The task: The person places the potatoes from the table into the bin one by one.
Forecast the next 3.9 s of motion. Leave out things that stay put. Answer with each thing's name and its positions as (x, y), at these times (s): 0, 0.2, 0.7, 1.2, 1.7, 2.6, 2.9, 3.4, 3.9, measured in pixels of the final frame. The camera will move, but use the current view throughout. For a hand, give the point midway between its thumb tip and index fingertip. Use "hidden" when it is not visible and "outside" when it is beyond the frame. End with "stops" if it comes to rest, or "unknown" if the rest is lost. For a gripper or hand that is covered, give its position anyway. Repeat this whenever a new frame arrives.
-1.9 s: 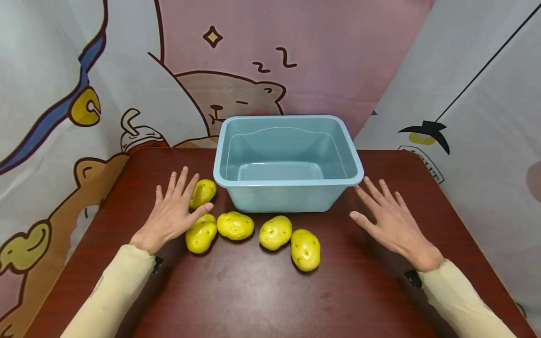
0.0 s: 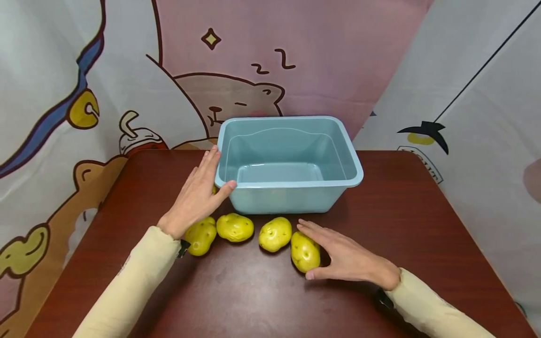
yellow potato: (305, 252) (305, 253) (310, 248) (329, 219) (338, 174) (324, 143) (312, 151) (304, 159) (294, 179)
right hand: (308, 251) (306, 254) (311, 248) (331, 219) (341, 172) (325, 140) (314, 149) (305, 159) (310, 162)

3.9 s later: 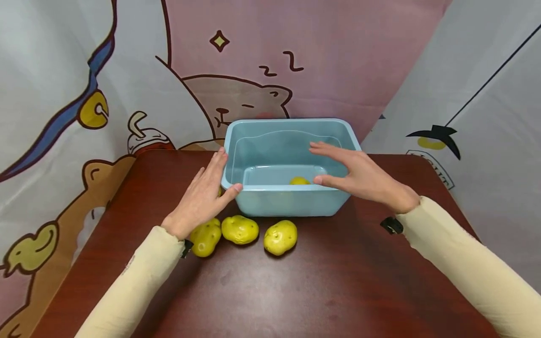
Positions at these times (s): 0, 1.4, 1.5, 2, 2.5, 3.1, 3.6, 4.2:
yellow potato: (281, 238) (281, 238) (280, 239) (280, 242) (283, 246) (292, 240) (309, 229) (331, 203)
right hand: (317, 166) (279, 241) (278, 240) (280, 242) (282, 248) (289, 240) (305, 231) (327, 204)

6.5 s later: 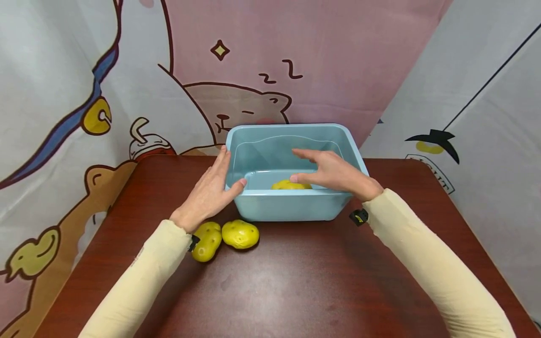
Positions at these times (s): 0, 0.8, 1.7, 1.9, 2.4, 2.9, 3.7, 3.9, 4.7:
right hand: (298, 164) (365, 162) (363, 167) stops

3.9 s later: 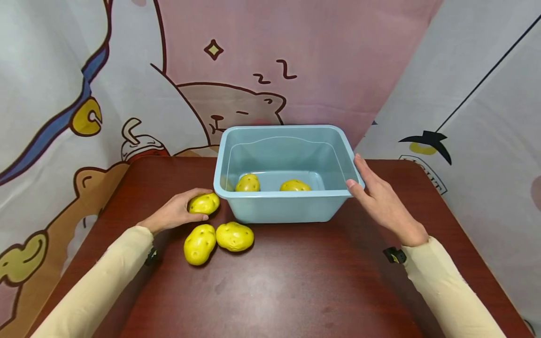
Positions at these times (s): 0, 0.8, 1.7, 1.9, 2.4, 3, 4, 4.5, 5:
yellow potato: (204, 204) (193, 198) (187, 176) (205, 174) (240, 167) (266, 169) hidden hidden hidden
left hand: (215, 204) (205, 197) (199, 177) (217, 174) (254, 169) (279, 172) (275, 166) (233, 185) (210, 213)

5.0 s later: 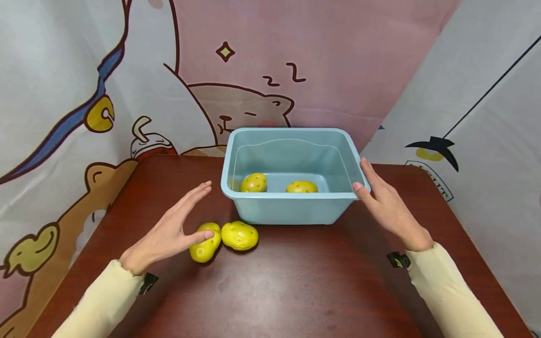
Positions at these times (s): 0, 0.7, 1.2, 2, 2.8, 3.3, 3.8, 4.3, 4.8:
yellow potato: (205, 242) (205, 242) (206, 241) (207, 240) (193, 211) (214, 188) (262, 173) (277, 170) (280, 171)
left hand: (218, 211) (218, 233) (219, 240) (218, 240) (205, 210) (227, 186) (276, 172) (288, 170) (290, 170)

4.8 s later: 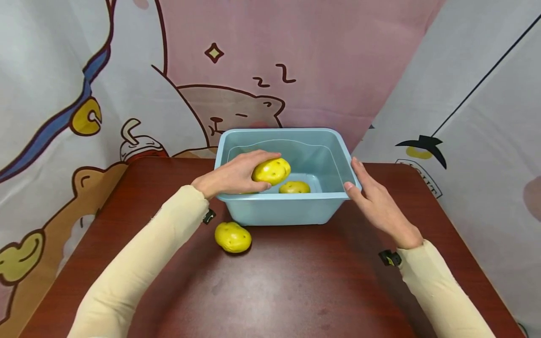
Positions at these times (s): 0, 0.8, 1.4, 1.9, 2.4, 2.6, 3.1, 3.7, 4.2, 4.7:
yellow potato: (233, 238) (233, 238) (233, 238) (233, 238) (233, 238) (231, 236) (229, 247) (238, 253) (265, 238) (321, 191)
left hand: (282, 171) (238, 166) (231, 166) (231, 166) unknown

